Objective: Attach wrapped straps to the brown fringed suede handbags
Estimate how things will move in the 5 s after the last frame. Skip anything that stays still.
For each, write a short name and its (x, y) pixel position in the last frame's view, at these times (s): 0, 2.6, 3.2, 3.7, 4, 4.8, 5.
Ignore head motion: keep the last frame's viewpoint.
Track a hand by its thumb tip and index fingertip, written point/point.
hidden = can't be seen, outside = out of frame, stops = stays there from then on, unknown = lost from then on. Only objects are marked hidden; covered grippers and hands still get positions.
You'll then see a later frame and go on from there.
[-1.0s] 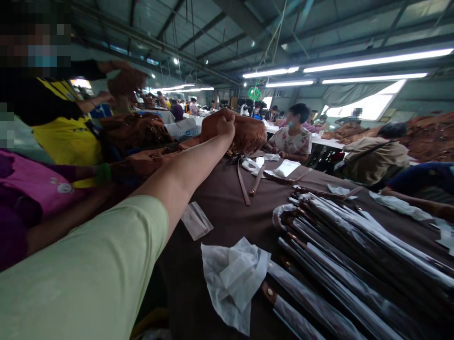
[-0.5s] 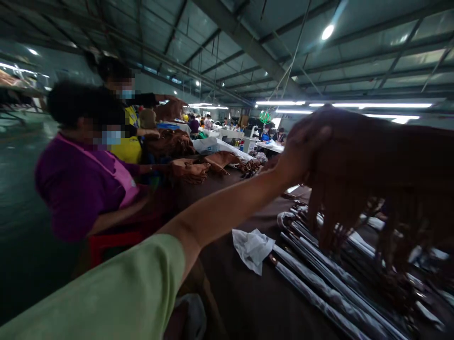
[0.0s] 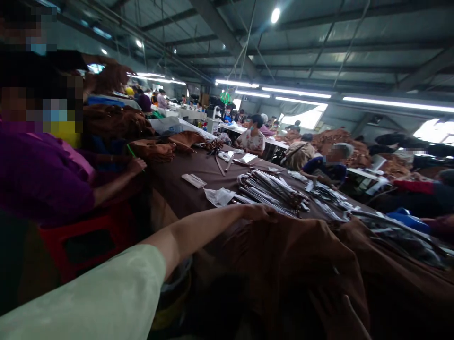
brown fringed suede handbag: (294, 264) (249, 311) (250, 322) (250, 328) (246, 327) (252, 329) (251, 334)
left hand: (278, 223)/(279, 220) (261, 313)/(266, 276) (261, 313)/(268, 279) (260, 321)/(270, 285) (260, 314)/(267, 281) (268, 334)/(267, 292) (269, 339)/(267, 294)

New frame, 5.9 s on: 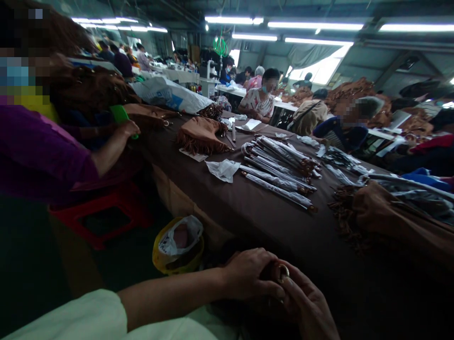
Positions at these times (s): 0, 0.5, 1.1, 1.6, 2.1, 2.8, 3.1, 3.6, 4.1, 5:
brown fringed suede handbag: (261, 307) (258, 309) (260, 307) (262, 299) (235, 253) (233, 254) (232, 255) (231, 256) (260, 297) (261, 304)
brown strap in white wrapping: (277, 192) (277, 192) (277, 192) (277, 192) (277, 192) (278, 196) (292, 211) (302, 208) (317, 301) (311, 315)
left hand: (286, 299)/(279, 269) (279, 315)/(281, 274) (286, 292)/(294, 265) (283, 289)/(294, 270) (282, 285)/(290, 267) unknown
right hand: (283, 279)/(277, 266) (285, 284)/(280, 290) (287, 278)/(283, 283) (289, 270)/(284, 278) (309, 227)/(308, 243) (255, 188)/(258, 185) (248, 184)/(252, 184) (261, 192)/(261, 194) (297, 266)/(295, 277) (289, 275)/(298, 295)

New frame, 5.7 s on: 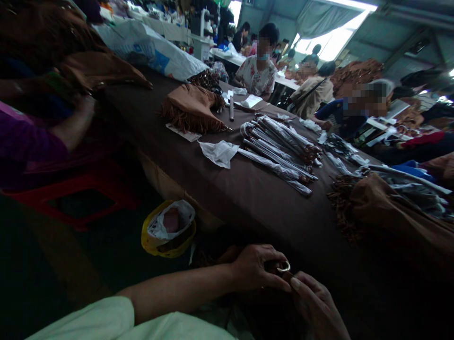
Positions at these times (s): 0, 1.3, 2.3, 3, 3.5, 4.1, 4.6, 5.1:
brown fringed suede handbag: (261, 304) (262, 313) (260, 318) (263, 325) (232, 262) (232, 266) stops
brown strap in white wrapping: (302, 310) (298, 316) (299, 319) (295, 329) (300, 339) outside outside outside
left hand: (294, 297)/(291, 267) (283, 282)/(292, 273) (292, 309)/(288, 286) (286, 292)/(277, 283) (281, 312)/(273, 303) (289, 310)/(280, 297) (278, 324)/(273, 315) (287, 319)/(284, 304)
right hand: (290, 277)/(294, 296) (289, 288)/(288, 302) (291, 298)/(289, 300) (287, 299)/(288, 321) (286, 313)/outside (286, 313)/outside (284, 322)/outside (279, 325)/outside

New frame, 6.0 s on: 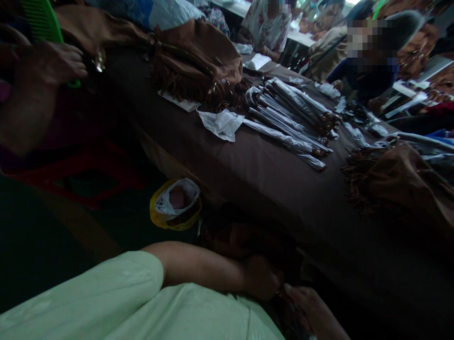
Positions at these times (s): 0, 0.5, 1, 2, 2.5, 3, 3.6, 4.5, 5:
brown fringed suede handbag: (241, 242) (242, 244) (258, 248) (290, 288) hidden hidden (305, 276) (285, 264) (279, 261)
brown strap in white wrapping: (303, 320) (307, 326) (322, 317) (363, 292) (302, 214) outside outside (305, 249) (304, 235)
left hand: (278, 290)/(275, 284) (286, 306)/(280, 286) (292, 306)/(290, 291) (406, 288)/(411, 255) (366, 313)/(343, 285) outside/(436, 336) outside/(426, 321) (360, 294)/(329, 273) (375, 298)/(338, 265)

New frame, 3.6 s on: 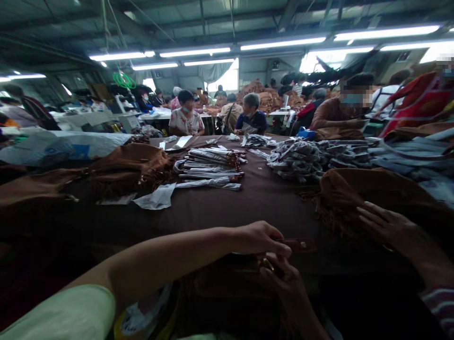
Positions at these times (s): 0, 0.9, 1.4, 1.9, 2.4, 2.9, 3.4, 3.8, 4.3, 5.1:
brown fringed suede handbag: (238, 283) (223, 285) (219, 286) (217, 297) (215, 299) (216, 299) (217, 299) (219, 300) (216, 302) (215, 302)
brown strap in white wrapping: (287, 246) (226, 259) (223, 249) (224, 268) (222, 271) (212, 274) (209, 275) (210, 276) (209, 277) (203, 280)
left hand: (295, 254)/(282, 256) (253, 267)/(245, 267) (261, 263)/(247, 255) (251, 264)/(245, 261) (251, 264)/(244, 262) (248, 256)/(244, 260) (249, 262)/(240, 262) (251, 263)/(241, 261) (245, 261)/(236, 261) (239, 259)/(231, 261)
right hand: (263, 267)/(260, 259) (261, 266)/(257, 255) (246, 266)/(250, 257) (244, 265)/(243, 262) (248, 264)/(242, 255) (250, 265)/(245, 255) (249, 267)/(245, 260) (250, 266)/(245, 258) (247, 270)/(243, 259) (243, 272)/(239, 261)

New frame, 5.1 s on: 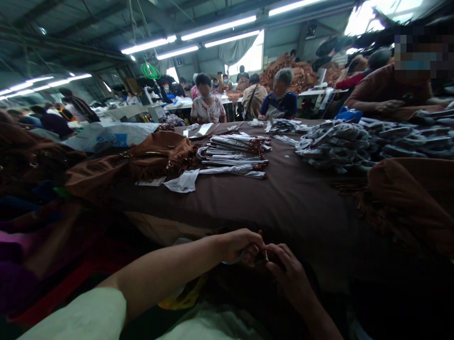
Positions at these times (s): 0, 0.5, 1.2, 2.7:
brown strap in white wrapping: (228, 262) (230, 263) (187, 244) (183, 246)
left hand: (265, 247)/(256, 248) (269, 258)/(266, 258) (271, 252)/(265, 253) (278, 248)/(270, 253)

